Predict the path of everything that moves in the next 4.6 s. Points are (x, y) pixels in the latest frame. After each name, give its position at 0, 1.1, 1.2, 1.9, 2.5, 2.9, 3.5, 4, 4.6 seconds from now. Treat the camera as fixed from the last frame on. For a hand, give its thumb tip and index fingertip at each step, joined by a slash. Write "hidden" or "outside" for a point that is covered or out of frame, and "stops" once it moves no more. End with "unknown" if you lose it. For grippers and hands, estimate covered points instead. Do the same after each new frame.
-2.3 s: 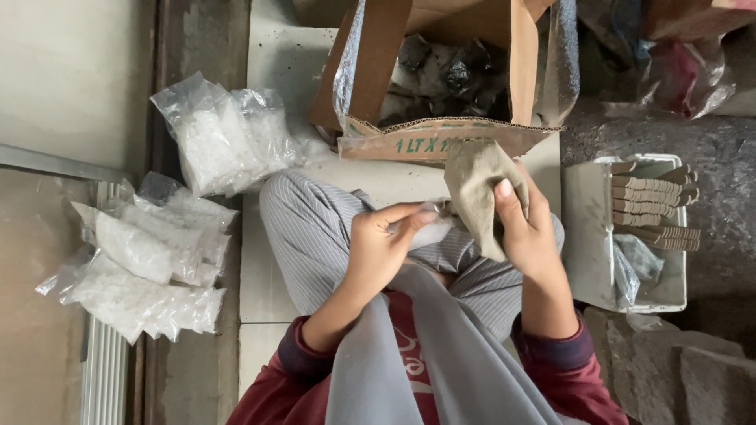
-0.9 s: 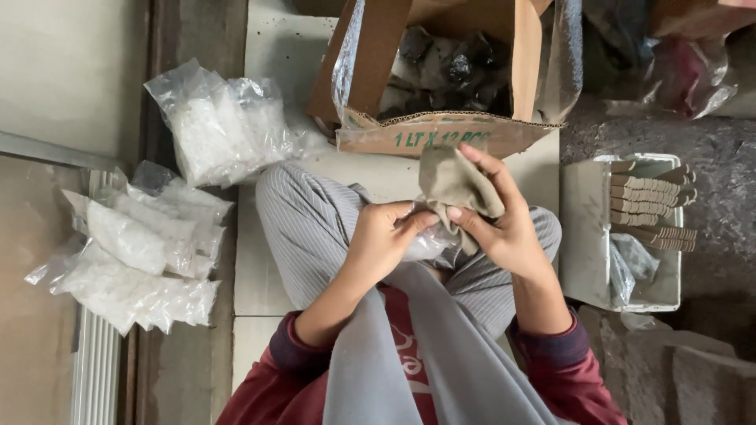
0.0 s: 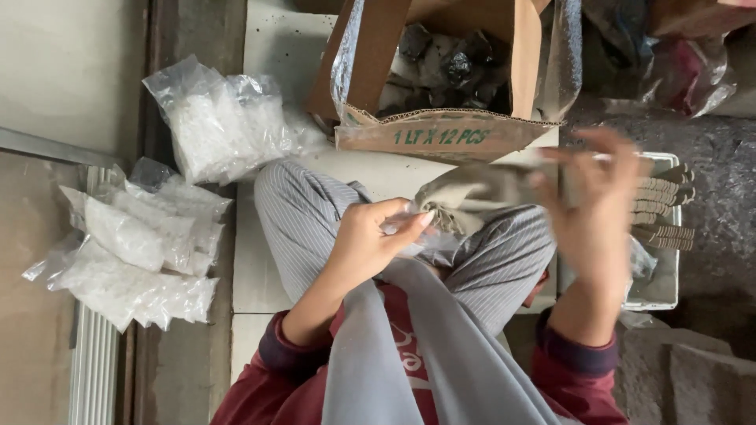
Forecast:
khaki wiping cloth: (467, 197) (450, 224) (440, 221) (460, 237) (433, 232) (433, 242) stops
clear bag of white granules: (425, 240) (424, 246) (426, 249) (418, 258) (401, 271) (408, 282) (423, 279) (413, 272) (411, 266)
left hand: (426, 219)/(419, 224) (434, 222)/(426, 229) (436, 227)/(424, 224) (419, 244)/(416, 254) (418, 242)/(406, 245) (439, 254)/(424, 255) (447, 262)/(437, 194) (425, 211)/(419, 192) (420, 201)/(421, 196)
right hand: (540, 167)/(553, 156) (439, 226)/(432, 215) (439, 229)/(430, 222) (437, 242)/(442, 230) (419, 241)/(423, 230) (428, 263)/(427, 254) (421, 253)/(414, 237) stops

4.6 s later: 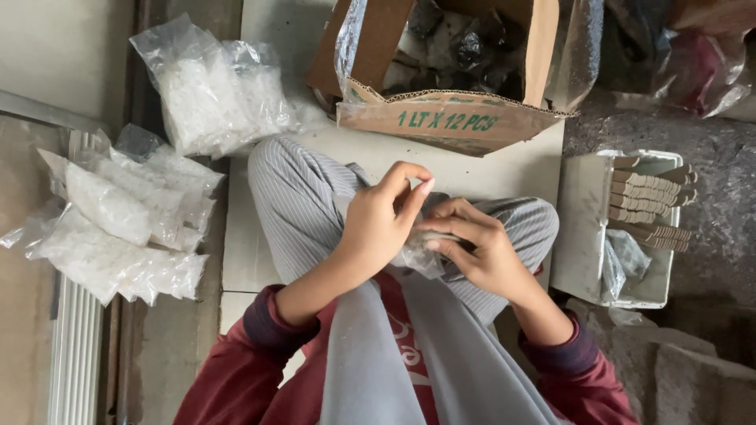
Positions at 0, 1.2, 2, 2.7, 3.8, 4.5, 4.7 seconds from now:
khaki wiping cloth: (441, 234) (492, 251) (443, 239) (440, 235) (484, 198) (473, 208) (485, 209)
clear bag of white granules: (413, 253) (416, 247) (412, 239) (409, 218) (431, 212) (429, 222) (431, 224)
left hand: (427, 185)/(429, 180) (434, 183)/(430, 158) (425, 166)/(418, 141) (389, 161)/(399, 144) (399, 184)/(411, 174) (427, 191)/(443, 177) (435, 195)/(439, 185)
right hand: (427, 241)/(418, 224) (489, 265)/(497, 282) (426, 238)/(440, 240) (438, 205)/(437, 212) (502, 176)/(484, 194) (450, 213)/(459, 213) (452, 208)/(464, 217)

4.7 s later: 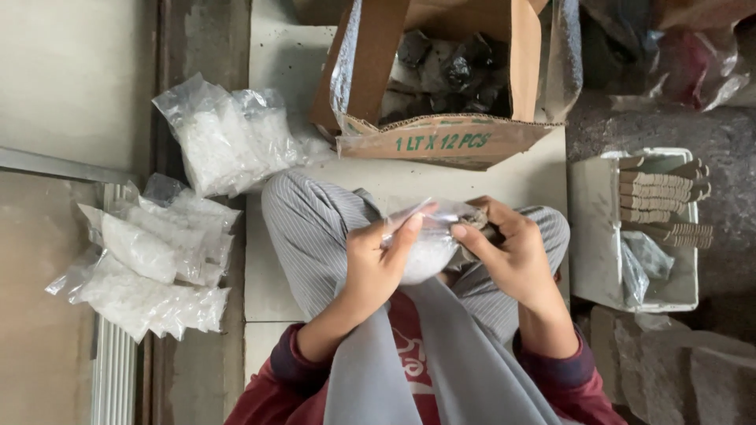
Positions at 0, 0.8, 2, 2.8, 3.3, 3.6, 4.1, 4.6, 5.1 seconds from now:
khaki wiping cloth: (476, 224) (432, 210) (496, 215) (438, 233) (479, 261) (520, 272) (413, 202) (421, 189) (433, 200)
clear bag of white granules: (425, 243) (388, 224) (392, 221) (402, 176) (394, 190) (408, 192) (395, 179) (402, 177) (390, 190)
left hand: (424, 216)/(428, 207) (343, 202)/(379, 194) (336, 173)/(365, 181) (390, 189)/(367, 148) (355, 174)/(382, 137) (371, 180)/(412, 152) (374, 178)/(416, 168) (370, 199)/(420, 184) (362, 194)/(366, 173)
right hand: (444, 226)/(458, 234) (437, 214)/(432, 207) (532, 223)/(523, 180) (431, 222)/(439, 187) (487, 253)/(460, 228) (548, 311)/(537, 272) (382, 240)/(373, 205) (388, 234)/(376, 198) (438, 211)/(432, 168)

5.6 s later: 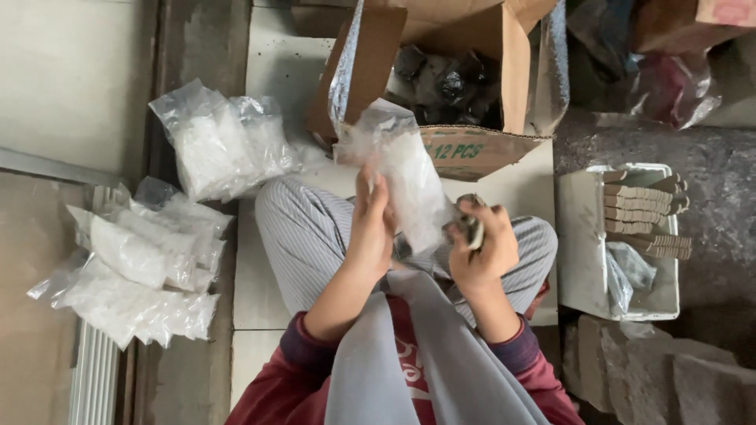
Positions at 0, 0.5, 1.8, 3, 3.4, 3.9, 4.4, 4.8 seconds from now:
khaki wiping cloth: (468, 224) (421, 250) (464, 206) (558, 242) (509, 276) (504, 314) (477, 293) (289, 246)
clear bag of white granules: (408, 183) (390, 184) (424, 205) (500, 211) (519, 230) (480, 270) (421, 253) (226, 236)
left hand: (380, 169)/(360, 160) (357, 193)/(392, 150) (402, 168)/(451, 149) (494, 218)/(468, 190) (486, 242)/(493, 205) (481, 301)/(459, 256) (401, 242)/(387, 225) (224, 236)/(190, 226)
right hand: (450, 228)/(468, 206) (393, 280)/(383, 247) (471, 202)/(476, 164) (550, 238)/(595, 212) (472, 283)/(481, 253) (490, 315)/(535, 282) (461, 300)/(469, 277) (275, 258)/(278, 243)

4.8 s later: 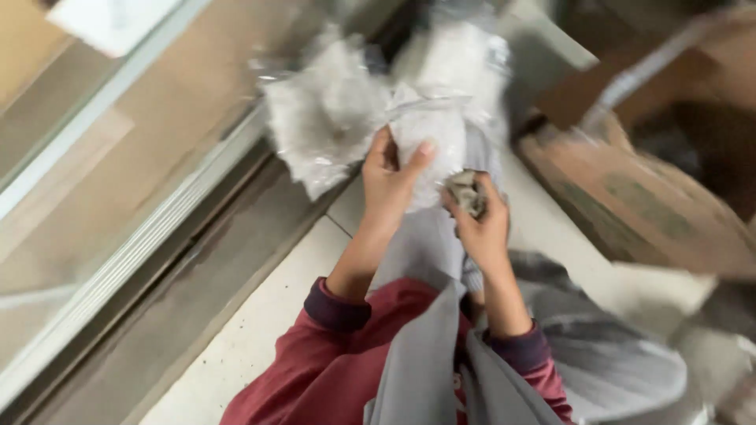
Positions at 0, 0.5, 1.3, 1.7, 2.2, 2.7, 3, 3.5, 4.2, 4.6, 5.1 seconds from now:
khaki wiping cloth: (465, 194) (325, 137) (614, 270) (694, 242) (703, 261) hidden hidden hidden hidden hidden hidden
clear bag of white granules: (428, 148) (301, 99) (286, 108) stops
open cardboard box: (650, 159) (650, 159) (650, 159) (676, 152) (664, 155) (687, 143) (688, 141) (697, 135) (698, 136) (710, 123) (714, 133)
left hand: (433, 146)/(407, 120) (296, 102)/(278, 78) (561, 98)/(585, 84) (643, 181)/(625, 182) (642, 192)/(640, 192) (649, 185)/(641, 188) (644, 182)/(636, 186) (631, 186)/(623, 191) (622, 198)/(608, 200) (635, 188)/(640, 188) (620, 204)/(612, 202)
right hand: (445, 194)/(459, 184) (324, 147)/(315, 103) (639, 249)/(590, 250) (700, 210)/(702, 235) (687, 218)/(681, 226) (584, 154)/(573, 154) (581, 155)/(567, 147) (579, 160)/(567, 159) (603, 155)/(597, 162) (563, 157)/(561, 160) (614, 146)/(614, 142)

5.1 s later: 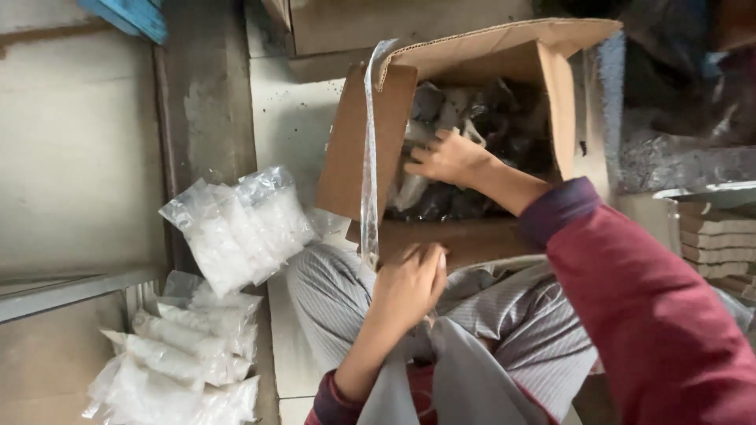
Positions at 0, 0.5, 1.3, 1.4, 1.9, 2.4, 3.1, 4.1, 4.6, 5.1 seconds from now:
khaki wiping cloth: hidden (582, 361) outside (479, 417) (499, 377) (528, 357) (484, 354) (477, 375) (487, 380) (551, 382)
clear bag of white granules: (413, 177) (529, 243) (468, 328) (465, 318) (460, 401) (415, 353) (456, 414) outside outside (453, 424)
open cardboard box: (463, 144) (473, 191) stops
left hand: (444, 261)/(441, 255) (441, 344)/(441, 278) (438, 349)/(475, 317) (442, 337)/(465, 309) (425, 423)/(436, 316) (389, 324)/(366, 295) (446, 401)/(422, 317) (465, 401)/(473, 373) (468, 399)/(472, 354) (435, 389)/(453, 357)
right hand: (422, 163)/(417, 166) (542, 294)/(558, 259) outside/(478, 399) (485, 418)/(479, 379) (486, 385)/(493, 342) (531, 355)/(532, 320) (490, 354)/(491, 300) (458, 377)/(472, 382) (457, 380)/(488, 370) (568, 379)/(575, 366)

